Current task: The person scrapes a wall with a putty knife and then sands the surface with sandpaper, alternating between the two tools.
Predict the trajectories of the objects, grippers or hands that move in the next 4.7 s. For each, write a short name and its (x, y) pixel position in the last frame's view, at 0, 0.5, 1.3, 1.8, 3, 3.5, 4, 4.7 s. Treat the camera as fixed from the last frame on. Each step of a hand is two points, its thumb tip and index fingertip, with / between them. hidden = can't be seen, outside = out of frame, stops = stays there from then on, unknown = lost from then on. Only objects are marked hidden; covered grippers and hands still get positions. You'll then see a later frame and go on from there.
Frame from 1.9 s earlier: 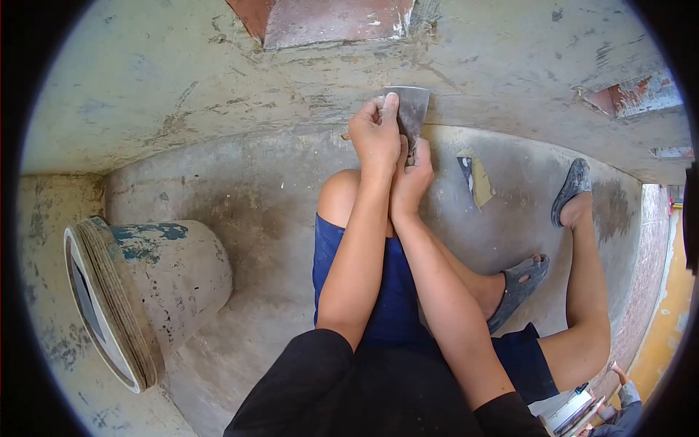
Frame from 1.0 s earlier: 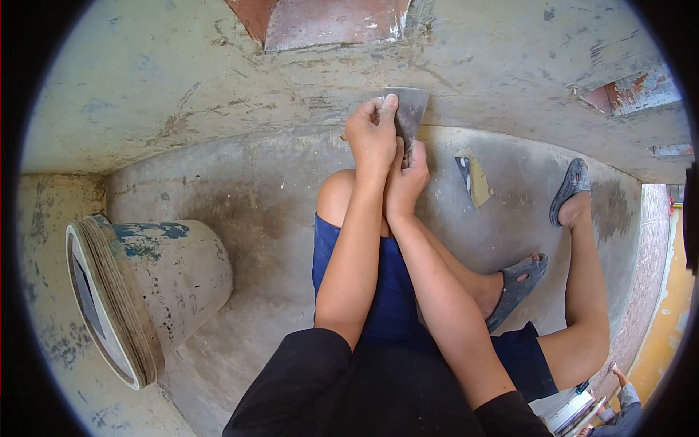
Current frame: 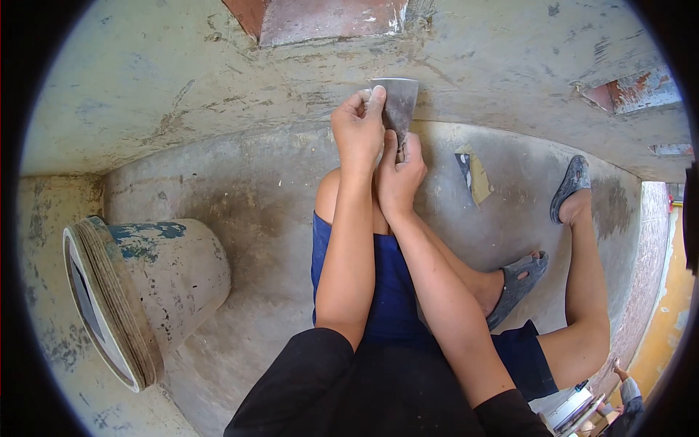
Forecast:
metal putty knife with white handle: (400, 114) (400, 112) (446, 98) (429, 88) (417, 92) (400, 94) (411, 91) (399, 88)
left hand: (380, 90)/(385, 103) (379, 87)/(383, 100) (426, 85)/(436, 104) (419, 80)/(430, 97) (398, 82)/(418, 98) (379, 89)/(409, 95) (396, 83)/(407, 106) (377, 80)/(393, 105)
right hand: (391, 133)/(394, 140) (390, 129)/(393, 140) (467, 122)/(471, 125) (453, 105)/(464, 115) (441, 109)/(451, 114) (425, 113)/(435, 115) (430, 113)/(442, 122) (413, 107)/(425, 120)

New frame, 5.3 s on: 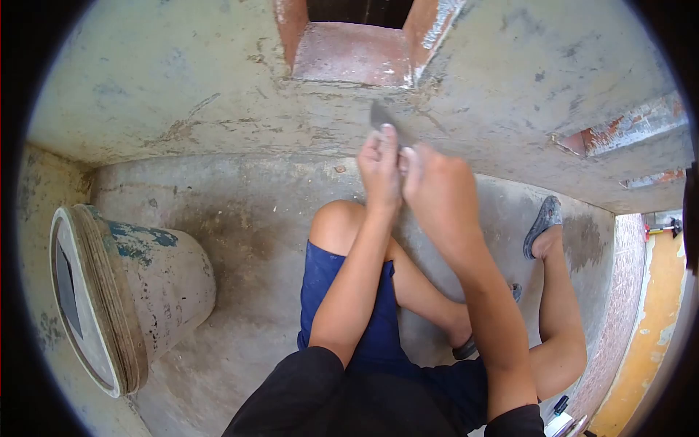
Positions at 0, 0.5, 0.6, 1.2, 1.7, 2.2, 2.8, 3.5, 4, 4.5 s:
metal putty knife with white handle: (398, 132) (371, 128) (361, 131) (358, 127) (358, 134) (365, 134) (354, 126) (341, 127) (396, 142) (394, 142)
left hand: (377, 125)/(389, 149) (356, 120)/(372, 140) (349, 122)/(365, 141) (348, 120)/(366, 139) (347, 127)/(366, 139) (342, 127)/(362, 142) (356, 123)/(368, 138) (333, 123)/(352, 134) (391, 132)/(401, 150) (376, 137)/(400, 149)
right hand: (411, 156)/(419, 170) (382, 141)/(393, 155) (372, 142)/(385, 157) (364, 139)/(376, 153) (371, 145)/(386, 158) (363, 144)/(383, 164) (369, 141)/(380, 154) (337, 142)/(359, 155) (407, 160)/(416, 160) (404, 157)/(411, 159)

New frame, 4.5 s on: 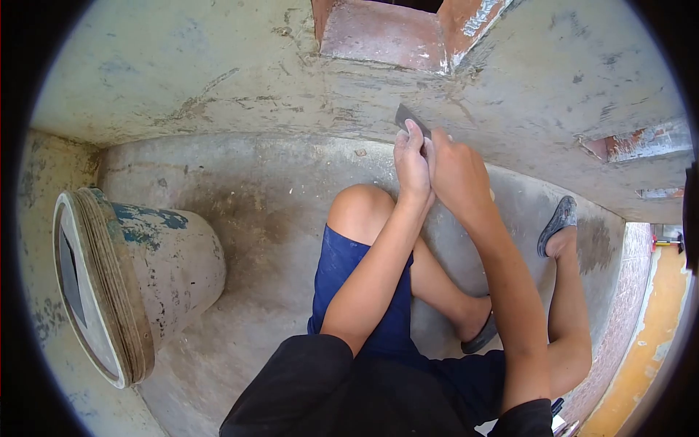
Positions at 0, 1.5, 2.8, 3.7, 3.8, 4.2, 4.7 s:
metal putty knife with white handle: (423, 129) (367, 119) (363, 141) (372, 146) (384, 147) (387, 147) (382, 142)
left hand: (404, 122)/(427, 137) (344, 108)/(373, 116) (349, 120)/(372, 131) (377, 139)/(385, 141) (380, 140)/(388, 142) (382, 139)/(394, 144) (371, 137)/(390, 146)
right hand: (433, 146)/(439, 148) (378, 136)/(381, 135) (372, 142)/(379, 144) (374, 148)/(382, 151) (379, 148)/(385, 152) (384, 151)/(388, 154) (377, 148)/(382, 150)

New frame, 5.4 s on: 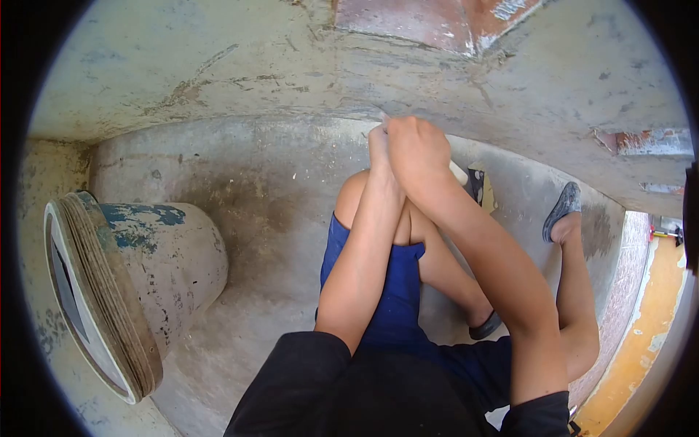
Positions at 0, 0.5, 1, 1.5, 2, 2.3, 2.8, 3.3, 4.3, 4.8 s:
metal putty knife with white handle: (400, 128) (390, 128) (386, 126) (371, 124) (367, 125) (368, 126) (363, 118) (374, 123) (365, 111) (351, 111)
right hand: (394, 130)/(398, 134) (389, 128)/(394, 135) (385, 131)/(386, 133) (365, 126)/(367, 129) (365, 131)/(360, 128) (366, 133)/(362, 128) (363, 128)/(359, 124) (374, 130)/(375, 131) (373, 124)/(378, 127) (354, 117)/(364, 131)

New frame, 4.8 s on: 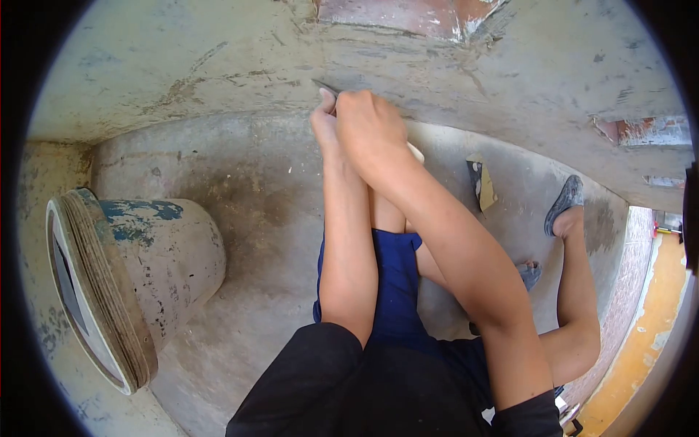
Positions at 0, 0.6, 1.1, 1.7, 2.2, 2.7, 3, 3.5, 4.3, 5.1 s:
metal putty knife with white handle: (342, 103) (355, 106) (339, 113) (346, 118) (344, 115) (340, 115) (350, 115) (351, 116) (339, 114) (427, 144)
left hand: (329, 90)/(353, 97) (333, 97)/(360, 108) (317, 105)/(337, 116) (326, 104)/(345, 114) (329, 98)/(348, 108) (342, 97)/(360, 106) (350, 98)/(369, 106) (327, 123)/(353, 116) (321, 112)/(340, 106) (399, 116)/(409, 118)
right hand: (344, 108)/(355, 122) (356, 114)/(361, 122) (333, 124)/(333, 123) (339, 124)/(336, 124) (340, 120)/(339, 120) (339, 121)/(339, 123) (347, 120)/(348, 122) (350, 123)/(349, 123) (335, 120)/(335, 119) (432, 161)/(429, 137)

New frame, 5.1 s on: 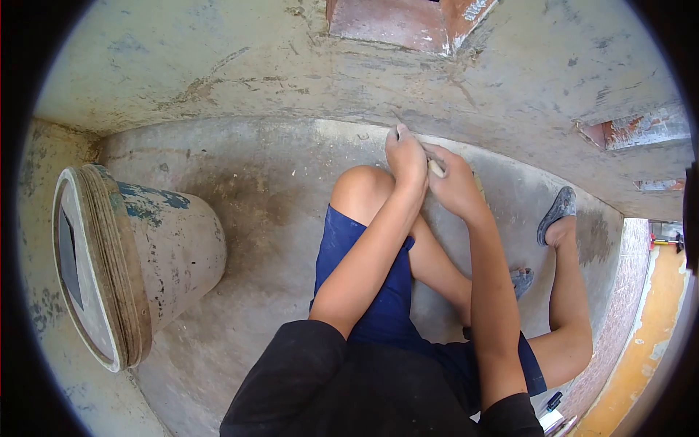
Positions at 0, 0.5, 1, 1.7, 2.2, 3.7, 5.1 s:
metal putty knife with white handle: (422, 151) (438, 142) (426, 137) (426, 134) (421, 140) (431, 143) (426, 138)
left hand: (396, 125)/(406, 128) (421, 120)/(427, 123) (410, 118)/(428, 132) (408, 116)/(425, 134) (404, 120)/(420, 137) (410, 123)/(427, 134) (411, 117)/(429, 129)
right hand: (425, 165)/(423, 144) (447, 152)/(445, 146) (439, 149)/(437, 140) (435, 149)/(433, 145) (431, 151)/(429, 148) (438, 151)/(439, 154) (440, 152)/(440, 147)

